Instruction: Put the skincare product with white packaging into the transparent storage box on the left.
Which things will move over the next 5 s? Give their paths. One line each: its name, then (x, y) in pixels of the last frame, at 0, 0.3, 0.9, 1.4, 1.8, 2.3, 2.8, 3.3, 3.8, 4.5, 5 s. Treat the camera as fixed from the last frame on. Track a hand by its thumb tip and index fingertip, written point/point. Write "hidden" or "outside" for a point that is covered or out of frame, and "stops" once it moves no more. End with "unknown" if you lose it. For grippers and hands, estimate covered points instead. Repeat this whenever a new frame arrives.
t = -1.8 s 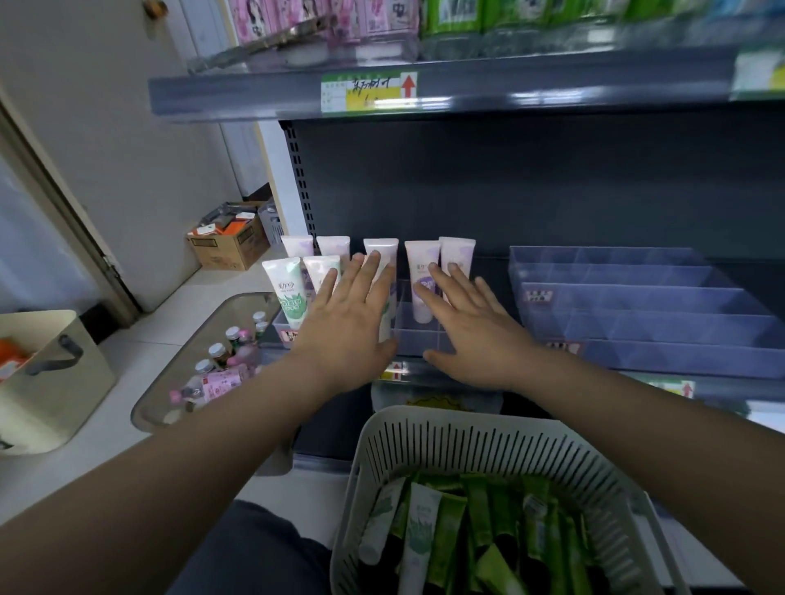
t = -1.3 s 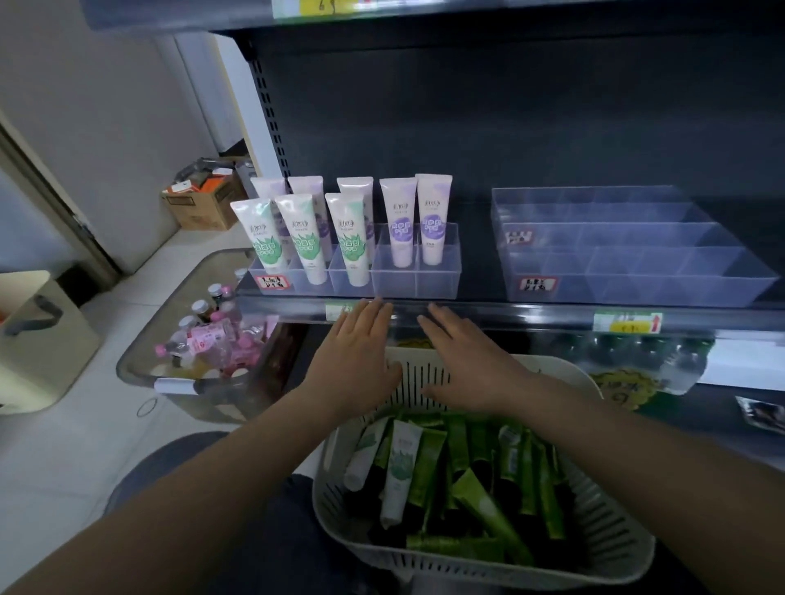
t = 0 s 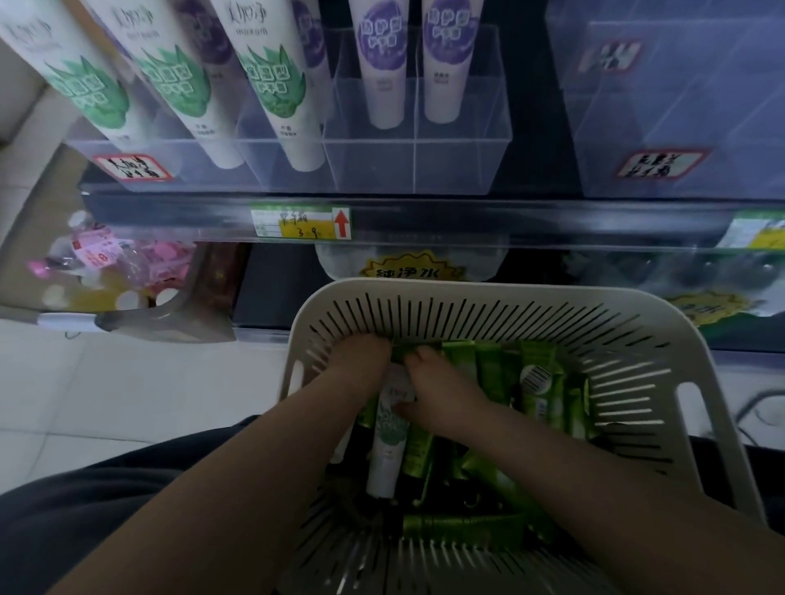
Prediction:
white tube with green leaf print: (343, 439) (343, 433) (346, 458) (361, 454) (379, 358) (381, 119) outside (362, 64) (365, 67) (344, 41) (344, 41)
white tube with green leaf print: (390, 429) (389, 434) (390, 454) (419, 435) (472, 367) (526, 84) outside (452, 43) (455, 39) (483, 44) (483, 44)
left hand: (377, 353)/(376, 352) (374, 355)/(376, 350) (368, 375)/(367, 372) (364, 391)/(375, 383) (372, 271)/(399, 269) outside outside outside outside (518, 77)/outside (510, 322)/(536, 201)
right hand: (393, 403)/(404, 371) (389, 409)/(405, 371) (394, 426)/(411, 403) (424, 406)/(435, 390) (474, 310)/(478, 305) outside outside outside outside (620, 161)/outside (590, 373)/(560, 248)

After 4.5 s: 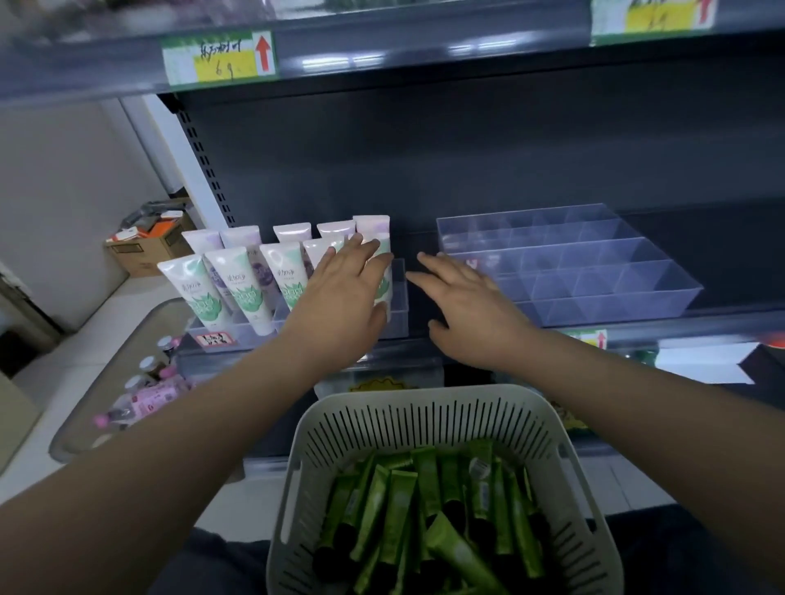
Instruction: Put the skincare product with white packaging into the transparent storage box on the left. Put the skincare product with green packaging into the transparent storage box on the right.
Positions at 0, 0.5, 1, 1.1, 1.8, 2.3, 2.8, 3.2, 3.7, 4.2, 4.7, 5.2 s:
green tube with black cap: (397, 518) (397, 518) (397, 518) (397, 518) (393, 545) (387, 551) (385, 550) (414, 505) (448, 381) (457, 239) (447, 191) (445, 210)
green tube with black cap: (464, 555) (464, 555) (464, 555) (464, 555) (462, 565) (468, 567) (493, 577) (486, 529) (503, 387) (498, 253) (478, 186) (467, 201)
left hand: (383, 297)/(389, 243) (404, 392)/(406, 337) (401, 473)/(402, 430) (399, 486)/(402, 445) (406, 504)/(408, 470) (401, 499)/(410, 474) (388, 516)/(401, 496) (416, 471)/(428, 459) (460, 340)/(476, 336) (457, 191)/(474, 174) (447, 152)/(459, 150) (448, 175)/(454, 174)
right hand: (430, 319)/(406, 263) (448, 416)/(425, 357) (444, 507)/(421, 464) (445, 517)/(422, 476) (444, 537)/(417, 514) (447, 539)/(435, 534) (469, 543)/(458, 533) (478, 488)/(464, 477) (502, 342)/(491, 342) (505, 201)/(498, 197) (486, 151)/(477, 147) (474, 174)/(463, 171)

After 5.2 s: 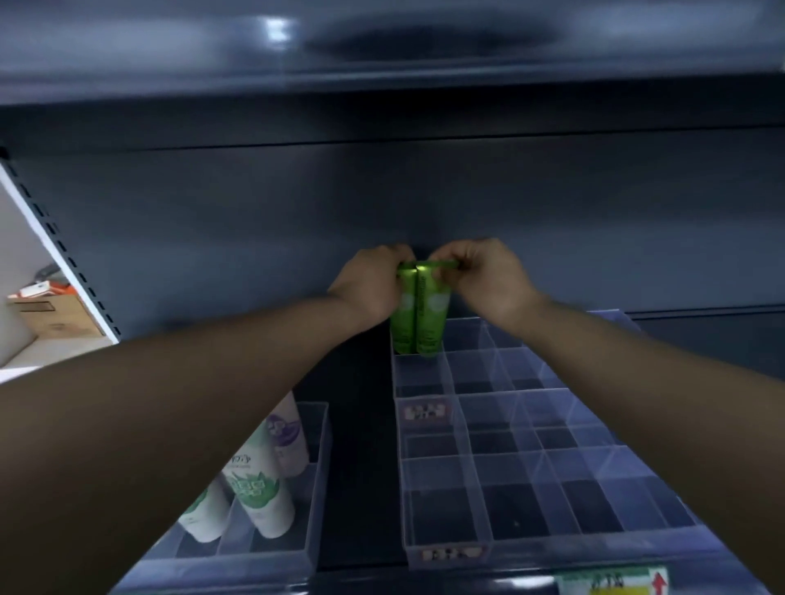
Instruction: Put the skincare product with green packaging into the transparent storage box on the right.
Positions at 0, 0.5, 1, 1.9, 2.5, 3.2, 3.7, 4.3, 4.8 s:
green tube with black cap: (404, 309) (404, 313) (403, 331) stops
green tube with black cap: (432, 309) (429, 321) (430, 338) stops
left hand: (402, 273)/(412, 271) (395, 274)/(409, 254) (399, 346)/(400, 277) outside outside outside outside outside outside
right hand: (441, 273)/(424, 271) (442, 281)/(420, 266) (414, 356)/(405, 282) outside outside outside outside outside outside

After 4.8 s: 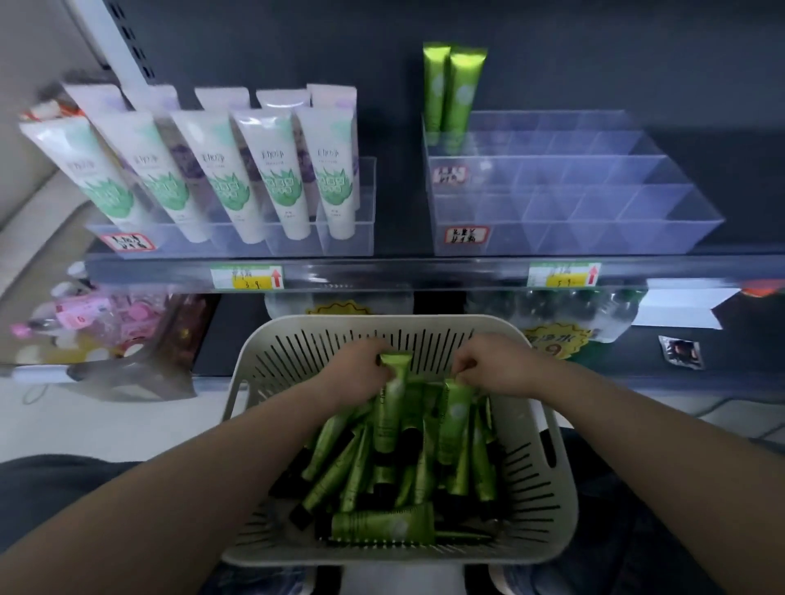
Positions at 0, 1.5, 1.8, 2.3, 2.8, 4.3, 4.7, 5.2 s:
green tube with black cap: (390, 405) (506, 57) (493, 67) (481, 105) (478, 106) (477, 97) stops
green tube with black cap: (453, 426) (537, 68) (524, 56) (514, 64) (500, 101) (496, 106) stops
left hand: (393, 367)/(396, 357) outside (498, 15)/(506, 9) (491, 60)/(491, 53) (479, 61)/(487, 52) (467, 265)/(461, 176) (414, 364)/(409, 294) (390, 409)/(390, 380)
right hand: (453, 374)/(447, 376) outside/(552, 6) outside outside (521, 48)/(505, 54) (467, 278)/(479, 194) (445, 401)/(448, 332) (433, 437)/(429, 412)

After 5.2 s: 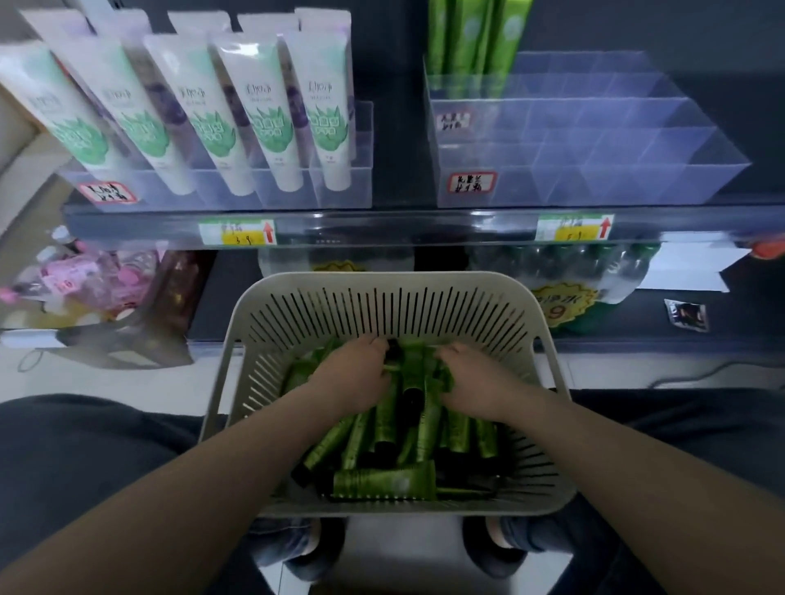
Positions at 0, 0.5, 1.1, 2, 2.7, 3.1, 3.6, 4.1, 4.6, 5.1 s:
green tube with black cap: (386, 412) (386, 414) (386, 425) (381, 410) (446, 316) (529, 207) (600, 39) outside outside (538, 33)
green tube with black cap: (429, 421) (428, 430) (426, 431) (428, 428) (485, 341) (560, 234) (621, 79) (616, 10) outside (558, 43)
left hand: (390, 369)/(390, 341) (390, 378)/(388, 360) (395, 386)/(386, 368) (384, 377)/(376, 357) (454, 273)/(463, 255) (551, 135)/(558, 117) outside outside outside outside
right hand: (434, 397)/(430, 373) (431, 399)/(427, 391) (422, 406)/(422, 390) (432, 411)/(422, 391) (490, 314)/(479, 294) (579, 191)/(576, 182) outside outside outside outside

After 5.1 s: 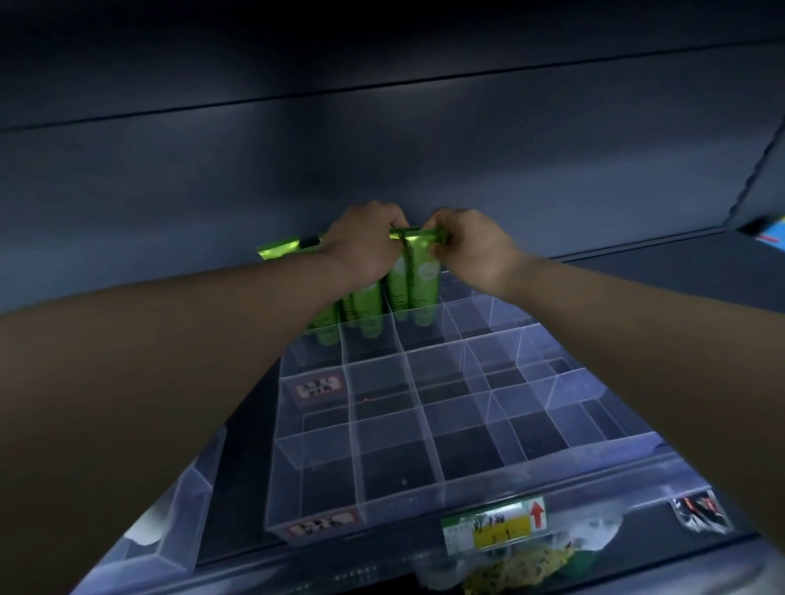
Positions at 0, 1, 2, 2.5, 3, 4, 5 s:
left hand: (394, 242)/(408, 236) (383, 351)/(375, 254) outside outside outside outside outside
right hand: (437, 243)/(421, 244) (389, 350)/(395, 252) outside outside outside outside outside

